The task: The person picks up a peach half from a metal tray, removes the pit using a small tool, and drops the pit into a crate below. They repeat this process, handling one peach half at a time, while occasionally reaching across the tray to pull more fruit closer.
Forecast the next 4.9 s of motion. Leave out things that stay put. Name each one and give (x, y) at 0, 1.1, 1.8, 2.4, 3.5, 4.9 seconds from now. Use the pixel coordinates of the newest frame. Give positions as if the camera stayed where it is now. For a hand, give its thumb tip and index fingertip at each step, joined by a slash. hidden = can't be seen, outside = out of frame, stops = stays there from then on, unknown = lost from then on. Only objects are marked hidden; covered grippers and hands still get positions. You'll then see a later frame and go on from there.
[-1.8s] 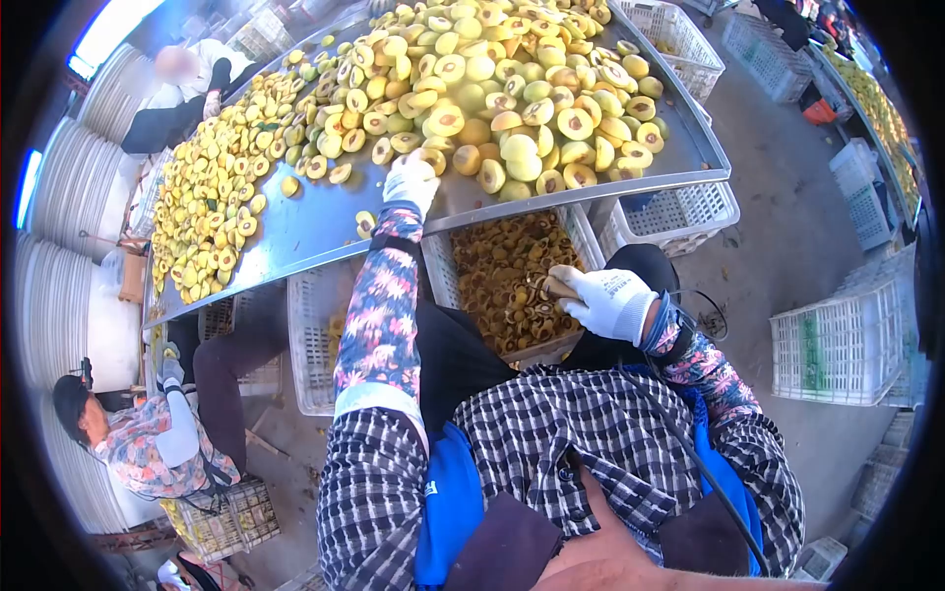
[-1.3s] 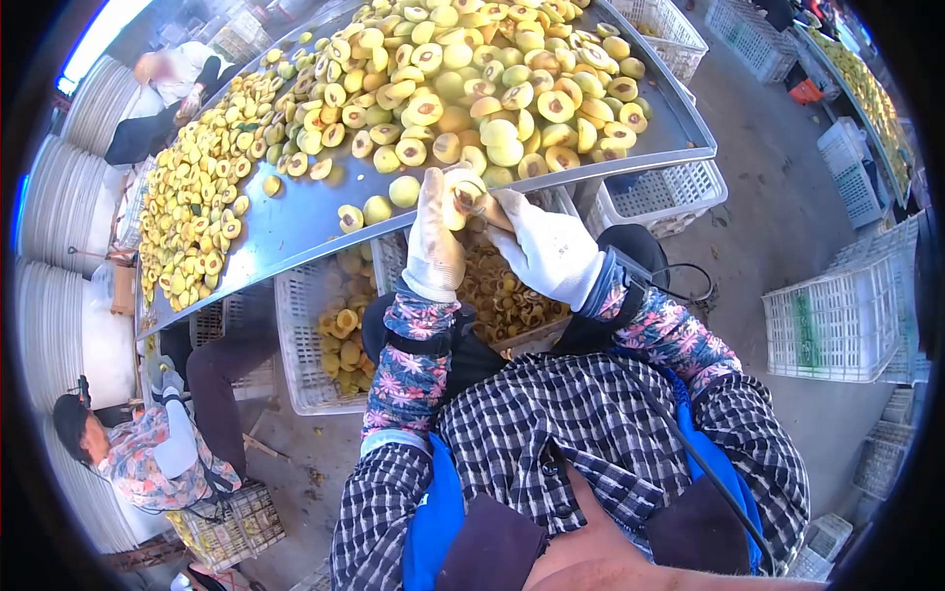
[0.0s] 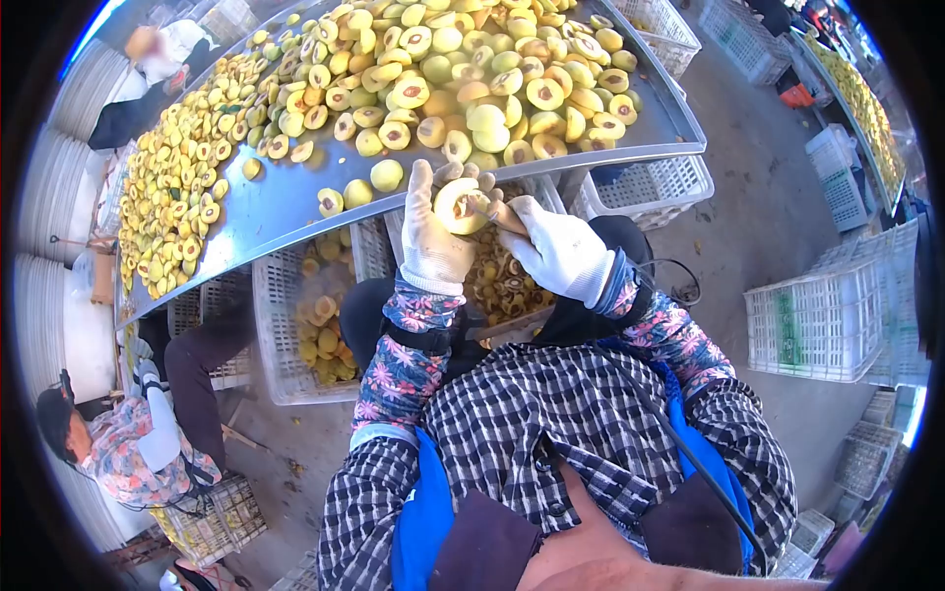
small pitting knife: (502, 216) (490, 253) (517, 245) (485, 190) (492, 210) (488, 228)
yellow peach half: (387, 176) (387, 176) (415, 176) (439, 177) (463, 199) (479, 206)
left hand: (412, 167)/(454, 171) (441, 171)/(463, 187) (398, 170)/(372, 150) (388, 147)/(429, 133) (425, 178)/(458, 167) (449, 167)/(473, 181)
right hand: (507, 242)/(515, 212) (513, 261)/(499, 285) (530, 271)/(543, 261) (490, 222)/(499, 184) (504, 233)/(509, 202) (505, 230)/(498, 261)

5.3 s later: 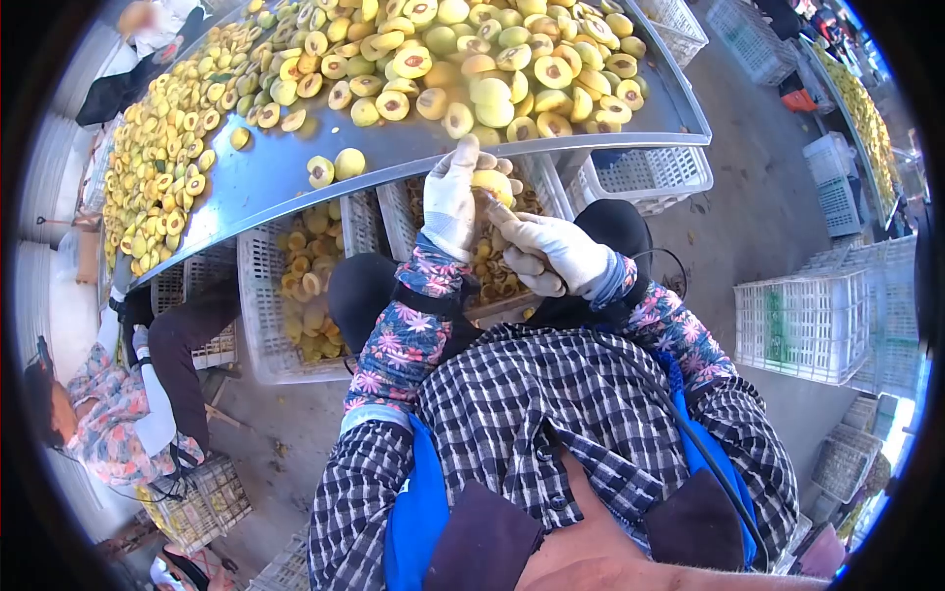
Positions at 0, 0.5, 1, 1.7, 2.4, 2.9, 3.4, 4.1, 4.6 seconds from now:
small pitting knife: (498, 211) (500, 210) (521, 244) (497, 187) (488, 204) (501, 206) (521, 213) (479, 228) (547, 228)
yellow peach half: (492, 188) (458, 179) hidden hidden hidden hidden hidden hidden hidden
yellow peach half: (350, 164) (350, 164) (350, 164) (422, 151) (469, 178) (485, 173) (436, 182) (471, 196) (309, 202)
yellow peach half: (320, 171) (320, 171) (320, 171) (320, 171) (320, 171) (320, 171) (320, 171) (320, 171) (337, 152)
left hand: (467, 137)/(487, 161) (411, 141)/(440, 151) (315, 164)/(304, 155) (384, 135)/(429, 120) (428, 149)/(471, 150) (450, 142)/(482, 139) (393, 150)/(440, 148) (435, 157)/(475, 168) (294, 185)/(306, 179)
right hand: (505, 222)/(499, 242) (512, 236)/(501, 247) (533, 264)/(523, 231) (505, 215)/(508, 183) (491, 232)/(496, 199) (515, 198)/(502, 237) (523, 235)/(526, 224) (484, 244)/(485, 237) (553, 248)/(551, 236)

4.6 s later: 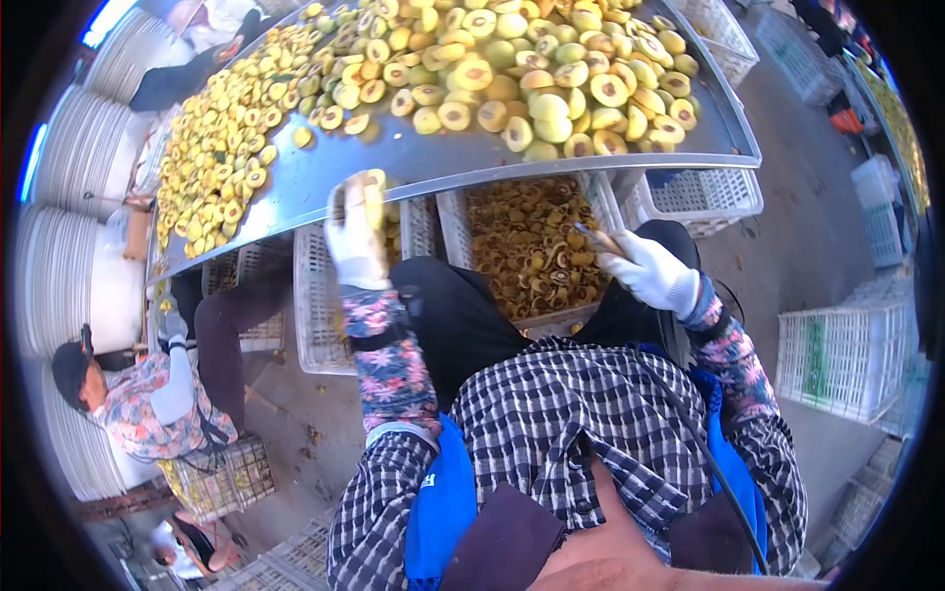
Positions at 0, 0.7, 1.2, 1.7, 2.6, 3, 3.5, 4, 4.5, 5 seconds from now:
small pitting knife: (600, 241) (572, 234) (551, 179) (553, 202) (574, 195) (572, 198) (570, 202) (567, 207) (564, 224) (569, 216)
yellow peach half: (396, 161) (421, 137) (517, 163) (507, 184) (557, 188) (561, 190) (582, 203) (502, 168) hidden hidden
left hand: (360, 182)/(371, 178) (416, 123)/(411, 113) (467, 130)/(501, 136) (519, 175)/(496, 142) (650, 202)/(640, 170) (662, 209)/(653, 178) (678, 214)/(668, 184) (515, 161)/(501, 133) (495, 136)/(505, 107) (490, 124)/(484, 107)
right hand: (605, 260)/(604, 250) (577, 257)/(586, 248) (553, 207)/(567, 173) (548, 243)/(558, 228) (566, 233)/(575, 216) (564, 231)/(573, 252) (561, 228)/(561, 244) (577, 235)/(556, 252) (572, 248)/(554, 217) (581, 238)/(579, 212)

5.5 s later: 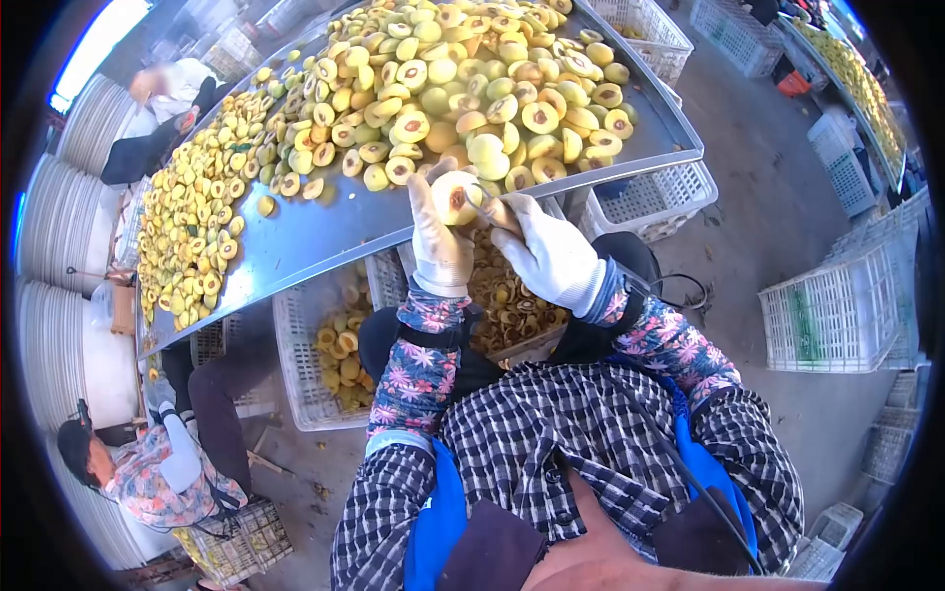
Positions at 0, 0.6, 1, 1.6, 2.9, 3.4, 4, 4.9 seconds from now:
small pitting knife: (496, 213) (512, 215) (522, 200) (540, 233) (525, 270) (495, 194) (506, 203) (512, 216)
yellow peach half: hidden hidden hidden hidden hidden (458, 184) (482, 186) (490, 198)
right hand: (499, 237)/(509, 198) (505, 241)/(516, 221) (513, 226)/(525, 216) (530, 250)/(527, 259) (541, 288)/(522, 261) (502, 220)/(507, 189) (513, 228)/(517, 189) (515, 238)/(520, 212)

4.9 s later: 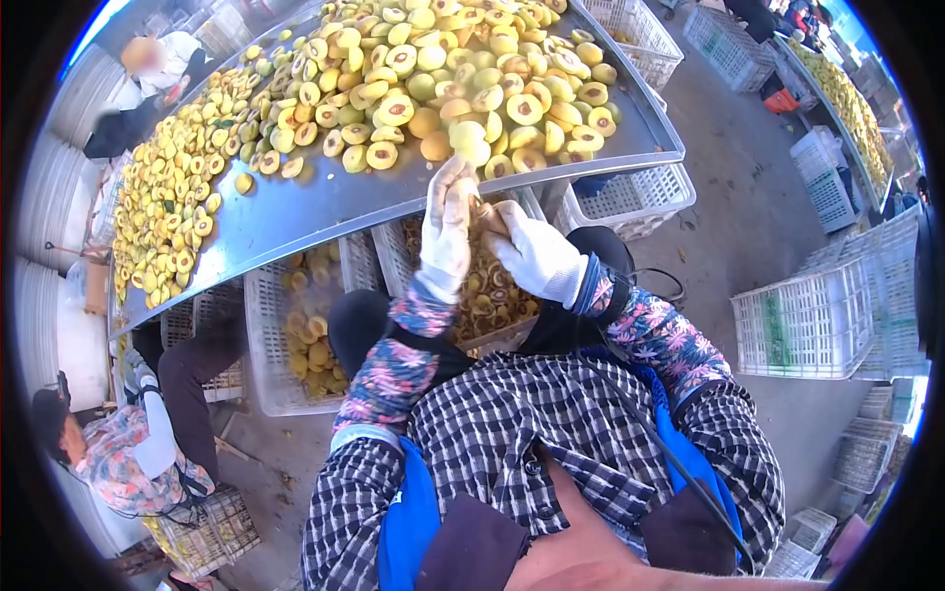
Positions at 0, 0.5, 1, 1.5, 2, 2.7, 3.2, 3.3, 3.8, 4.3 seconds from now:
small pitting knife: (489, 219) (498, 231) (490, 249) (485, 252) (490, 272) (509, 251) (510, 252) (503, 230) (477, 205) (483, 219)
yellow peach half: (467, 199) (476, 218) (481, 226) (469, 225) (307, 230) hidden hidden hidden hidden hidden
orange-yellow peach half: (436, 146) (436, 146) (436, 146) (436, 146) (436, 146) (436, 146) (423, 146) (421, 157) (456, 190) (460, 202)
left hand: (445, 192)/(459, 160) (428, 189)/(475, 184) (446, 175)/(484, 206) (427, 183)/(464, 201) (296, 200)/(299, 202) (416, 153)/(413, 131) (411, 133)/(430, 131) (397, 146)/(428, 139) (415, 172)/(444, 159) (424, 177)/(456, 172)
right hand: (490, 242)/(497, 215) (500, 249)/(509, 240) (489, 269)/(494, 262) (488, 262)/(478, 274) (498, 293)/(495, 268) (516, 282)/(504, 238) (519, 274)/(522, 255) (508, 254)/(511, 233) (479, 233)/(489, 205) (483, 244)/(492, 220)

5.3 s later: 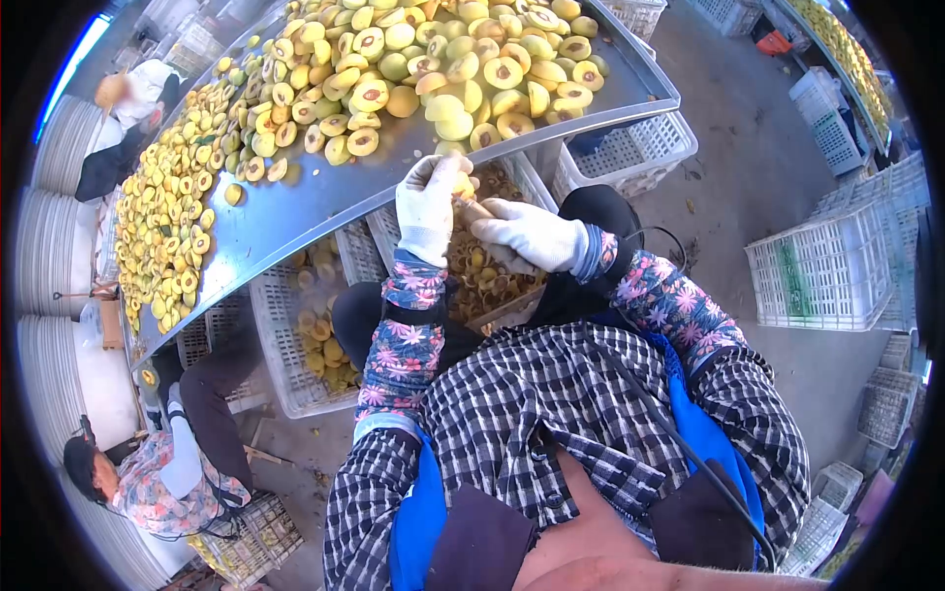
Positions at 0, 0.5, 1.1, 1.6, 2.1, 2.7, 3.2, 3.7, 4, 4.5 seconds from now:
small pitting knife: (474, 213) (467, 210) (494, 234) (493, 187) (459, 180) (472, 199) (499, 219) (509, 244) (518, 241) (456, 190)
orange-yellow peach half: (402, 102) (402, 102) (402, 102) (412, 135) (437, 165) (447, 183) (385, 201) hidden hidden hidden
pale yellow peach half: (444, 109) (444, 109) (444, 109) (444, 109) (444, 109) (444, 109) (444, 109) (457, 119) (439, 114) (419, 179)
left hand: (451, 156)/(460, 162) (431, 154)/(452, 162) (419, 123)/(388, 99) (378, 120)/(410, 108) (387, 152)/(424, 139) (409, 151)/(442, 150) (354, 175)/(374, 169) (463, 131)/(448, 100) (452, 117)/(436, 98) (377, 151)/(428, 143)
right hand: (474, 231)/(474, 233) (478, 221)/(472, 237) (510, 262)/(488, 221) (499, 217)/(499, 178) (466, 211)/(473, 173) (475, 214)/(467, 224) (509, 243)/(504, 226) (516, 266)/(513, 240) (521, 264)/(521, 237) (462, 218)/(463, 175)

